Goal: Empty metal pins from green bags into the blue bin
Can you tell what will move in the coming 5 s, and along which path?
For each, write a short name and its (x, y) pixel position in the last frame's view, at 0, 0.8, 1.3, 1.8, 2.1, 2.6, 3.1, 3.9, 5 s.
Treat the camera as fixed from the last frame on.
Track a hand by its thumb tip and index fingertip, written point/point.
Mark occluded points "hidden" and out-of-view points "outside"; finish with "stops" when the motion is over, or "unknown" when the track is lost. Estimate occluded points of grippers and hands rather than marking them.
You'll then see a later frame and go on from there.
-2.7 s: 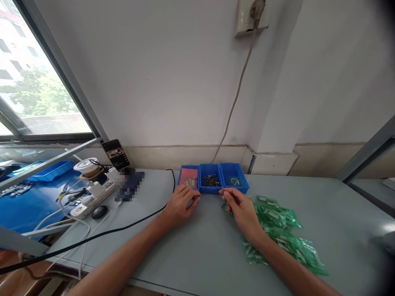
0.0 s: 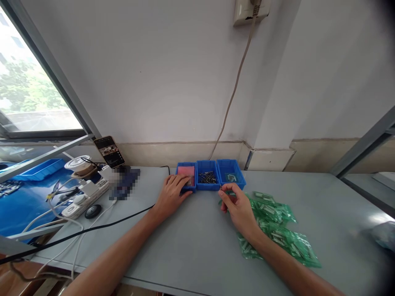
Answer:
pile of green bags of pins: (275, 227) (275, 227) (275, 227) (275, 227) (256, 219) (240, 225) (219, 228) stops
left hand: (191, 190)/(191, 180) (191, 190)/(193, 177) (192, 191)/(194, 178) (192, 192)/(194, 178) (196, 196)/(195, 177) (235, 259)/(232, 201) (221, 248)/(215, 211) (215, 202)/(212, 203) (208, 194)/(207, 197)
right hand: (219, 190)/(222, 192) (216, 194)/(218, 194) (220, 185)/(223, 197) (224, 189)/(221, 185) (265, 245)/(255, 199) (250, 251)/(239, 206) (222, 236)/(213, 211) (218, 190)/(218, 196) (216, 197)/(217, 201)

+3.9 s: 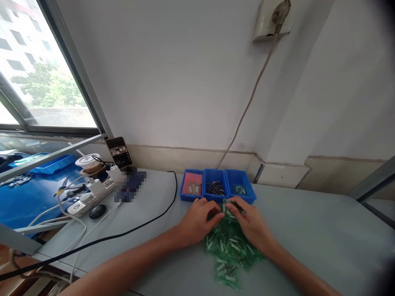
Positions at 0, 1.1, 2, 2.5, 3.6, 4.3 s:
left hand: (224, 215)/(220, 216) (217, 207)/(216, 210) (219, 214)/(220, 213) (218, 212)/(218, 215) (217, 215)/(218, 198) (217, 217)/(222, 204)
right hand: (227, 203)/(227, 209) (225, 211)/(226, 215) (227, 212)/(227, 216) (225, 214)/(226, 218) (230, 209)/(229, 200) (229, 214)/(225, 203)

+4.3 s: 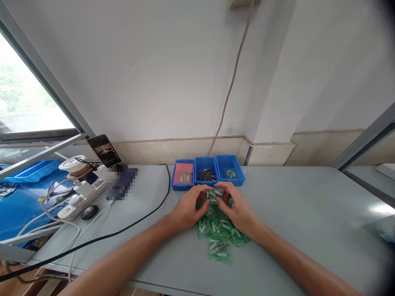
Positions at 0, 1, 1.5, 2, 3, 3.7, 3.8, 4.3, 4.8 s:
left hand: (208, 202)/(211, 189) (204, 195)/(208, 191) (203, 198)/(211, 189) (205, 195)/(207, 183) (202, 194)/(207, 201) (203, 195)/(205, 185) (203, 196)/(203, 185) (203, 197)/(209, 189) (203, 195)/(207, 192)
right hand: (219, 198)/(215, 188) (218, 194)/(214, 188) (220, 191)/(222, 187) (218, 194)/(222, 196) (218, 194)/(219, 203) (219, 201)/(213, 186) (220, 201)/(212, 190) (219, 193)/(218, 187) (216, 199)/(212, 193)

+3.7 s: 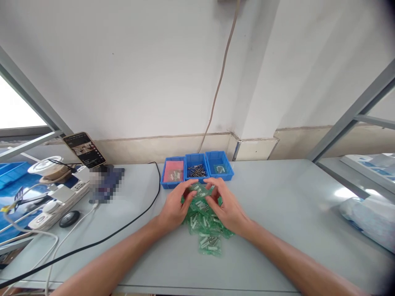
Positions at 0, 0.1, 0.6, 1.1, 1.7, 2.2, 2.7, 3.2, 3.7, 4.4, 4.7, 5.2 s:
left hand: (193, 192)/(196, 182) (194, 193)/(194, 182) (194, 194)/(200, 186) (194, 191)/(197, 188) (193, 192)/(201, 188) (197, 194)/(199, 193) (196, 194)/(200, 191) (200, 197)/(203, 190) (197, 193)/(195, 199) (193, 192)/(194, 197) (196, 194)/(194, 198) (197, 199)/(195, 199)
right hand: (209, 197)/(204, 182) (211, 197)/(202, 186) (209, 189)/(208, 183) (207, 195)/(203, 189) (215, 189)/(207, 189) (209, 191)/(207, 190) (209, 192)/(209, 196) (211, 190)/(208, 193) (208, 194)/(205, 191) (213, 194)/(205, 193) (210, 198)/(205, 195) (206, 197)/(208, 202)

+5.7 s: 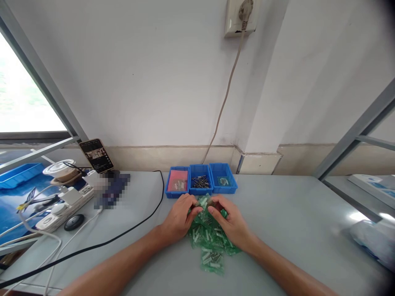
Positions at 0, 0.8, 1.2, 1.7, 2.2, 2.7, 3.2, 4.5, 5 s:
left hand: (199, 207)/(195, 211) (203, 212)/(202, 211) (202, 211)/(205, 208) (202, 209)/(203, 208) (201, 207)/(202, 197) (199, 206)/(204, 201) (198, 202)/(202, 207) (201, 202)/(198, 212) (201, 203)/(199, 212)
right hand: (210, 207)/(209, 208) (209, 206)/(211, 212) (210, 205)/(208, 205) (210, 205)/(209, 207) (210, 207)/(213, 201) (216, 204)/(208, 204) (212, 205)/(210, 198) (215, 202)/(213, 197) (215, 201)/(213, 201)

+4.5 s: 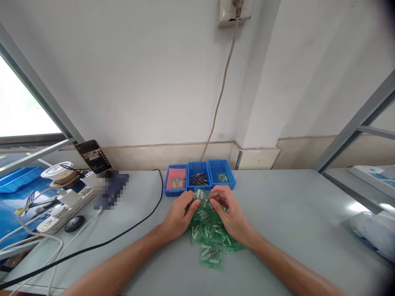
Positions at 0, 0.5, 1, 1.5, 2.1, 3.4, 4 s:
small green bag of pins: (202, 198) (204, 202) (222, 177) (218, 177) stops
left hand: (199, 200)/(197, 209) (199, 201)/(198, 209) (206, 214)/(203, 212) (215, 238)/(210, 211) (205, 209)/(202, 207) (200, 203)/(200, 201) (199, 204)/(199, 200)
right hand: (213, 199)/(211, 194) (213, 198)/(211, 199) (225, 181)/(226, 183) (220, 186)/(221, 185) (210, 199)/(209, 200) (212, 200)/(210, 196) (210, 202)/(209, 200)

